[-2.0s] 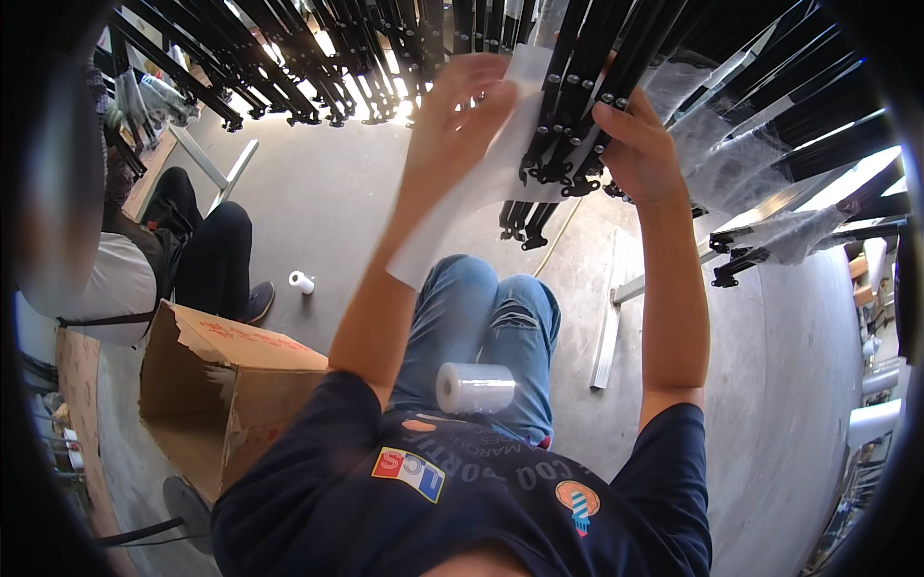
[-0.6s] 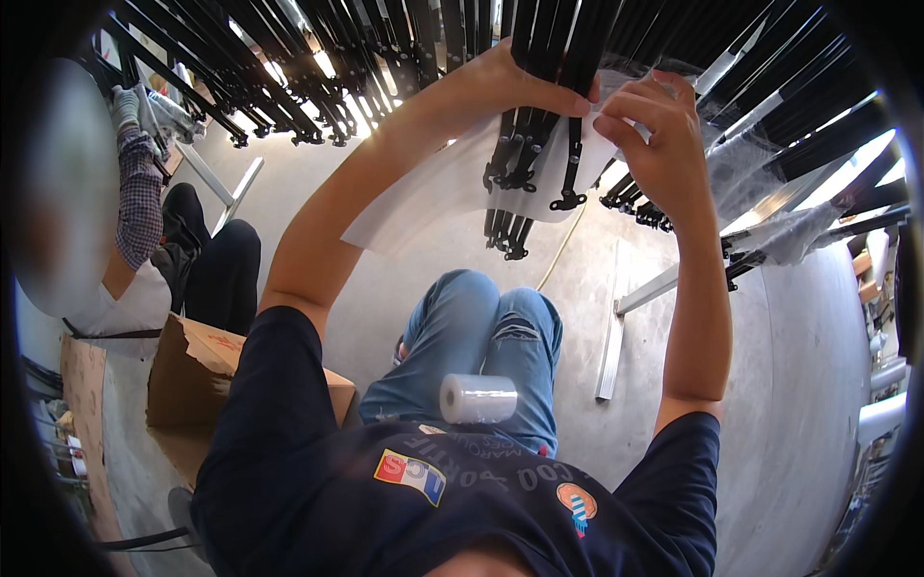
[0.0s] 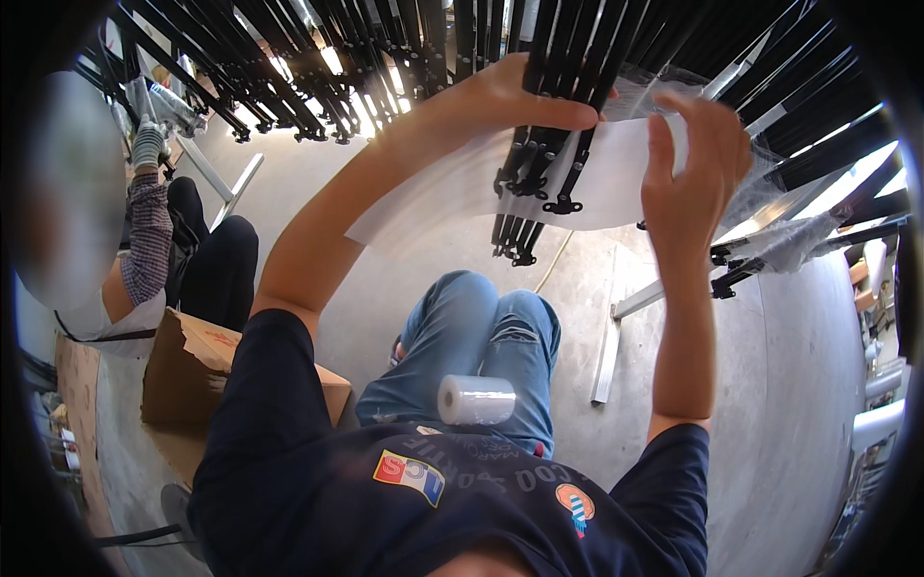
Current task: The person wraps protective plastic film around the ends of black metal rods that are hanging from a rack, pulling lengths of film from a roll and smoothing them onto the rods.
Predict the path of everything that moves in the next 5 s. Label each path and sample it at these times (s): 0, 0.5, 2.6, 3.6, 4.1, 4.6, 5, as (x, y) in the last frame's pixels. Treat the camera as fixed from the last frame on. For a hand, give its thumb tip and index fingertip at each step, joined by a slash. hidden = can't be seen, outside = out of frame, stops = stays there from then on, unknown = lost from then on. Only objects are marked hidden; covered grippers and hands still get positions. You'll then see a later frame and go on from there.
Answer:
translucent white plastic sheet: (527, 176) (501, 168) (510, 181) (566, 192) (578, 181) (579, 161) (589, 155)
bundle of black metal rods: (560, 101) (533, 93) (562, 97) (571, 83) (574, 91) (564, 90) (576, 89)
left hand: (593, 130)/(606, 98) (555, 111)/(563, 77) (505, 109)/(507, 104) (582, 151)/(554, 103) (589, 154)/(567, 116) (581, 152)/(554, 103) (544, 187)/(533, 95)
right hand: (655, 113)/(675, 98) (563, 111)/(583, 96) (598, 103)/(583, 90) (599, 94)/(587, 70) (560, 218)/(558, 204) (552, 182)/(554, 168) (599, 209)/(576, 174)

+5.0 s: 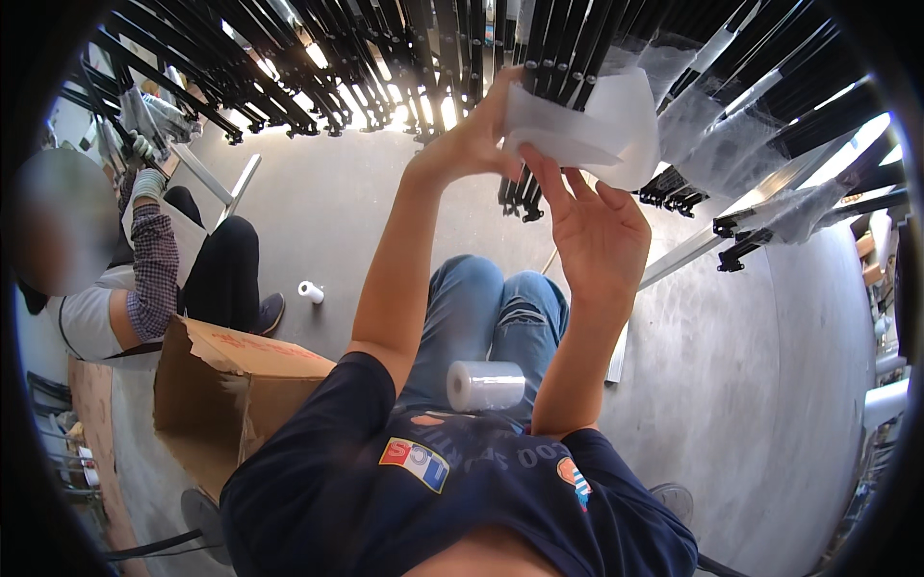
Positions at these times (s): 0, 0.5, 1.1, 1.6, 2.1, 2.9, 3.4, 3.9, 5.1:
translucent white plastic sheet: (585, 127) (585, 129) (571, 118) (539, 127) (511, 123) (516, 129) (517, 128) (507, 125) (578, 134)
bundle of black metal rods: (566, 61) (564, 59) (554, 59) (551, 62) (549, 58) (543, 52) (537, 46) (529, 48) (535, 80)
left hand: (540, 162)/(523, 70) (550, 141)/(550, 109) (542, 137)/(540, 100) (548, 142)/(533, 96) (462, 97)/(460, 74) (504, 148)/(483, 125) (488, 130)/(470, 112) (496, 117)/(450, 82) (495, 82)/(480, 89)
right hand: (599, 182)/(572, 148) (569, 158)/(549, 177) (530, 151)/(584, 121) (547, 126)/(540, 95) (543, 127)/(534, 101) (524, 120)/(518, 101) (530, 117)/(521, 97) (587, 129)/(545, 87) (581, 133)/(595, 117)

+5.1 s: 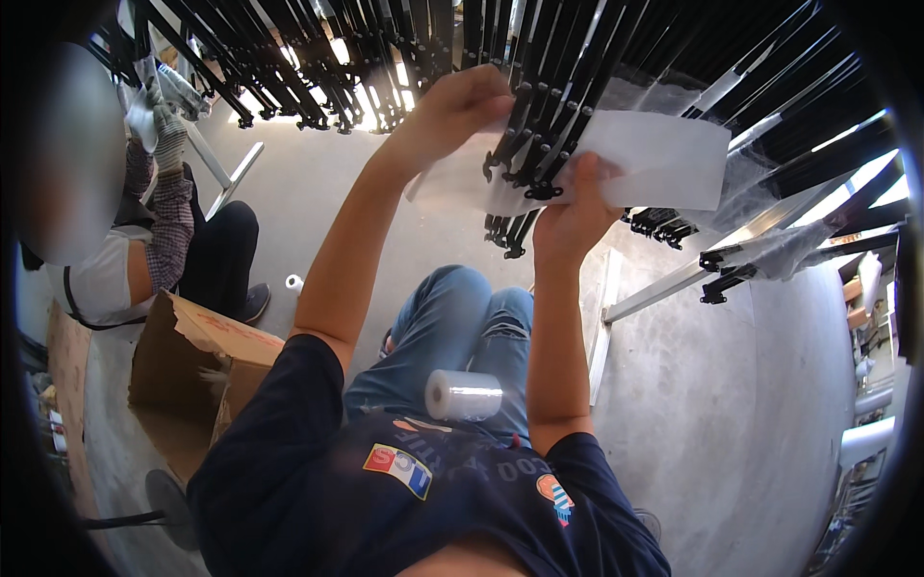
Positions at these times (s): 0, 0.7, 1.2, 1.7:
translucent white plastic sheet: (585, 159) (555, 166) (511, 174) (519, 155)
bundle of black metal rods: (552, 104) (567, 81) (582, 89) (582, 89)
left hand: (515, 101)/(499, 106) (591, 106)/(589, 81) (514, 101)/(536, 85) (535, 85)/(548, 86)
right hand: (588, 158)/(602, 145) (603, 129)/(611, 97) (599, 131)/(598, 126) (610, 131)/(613, 125)

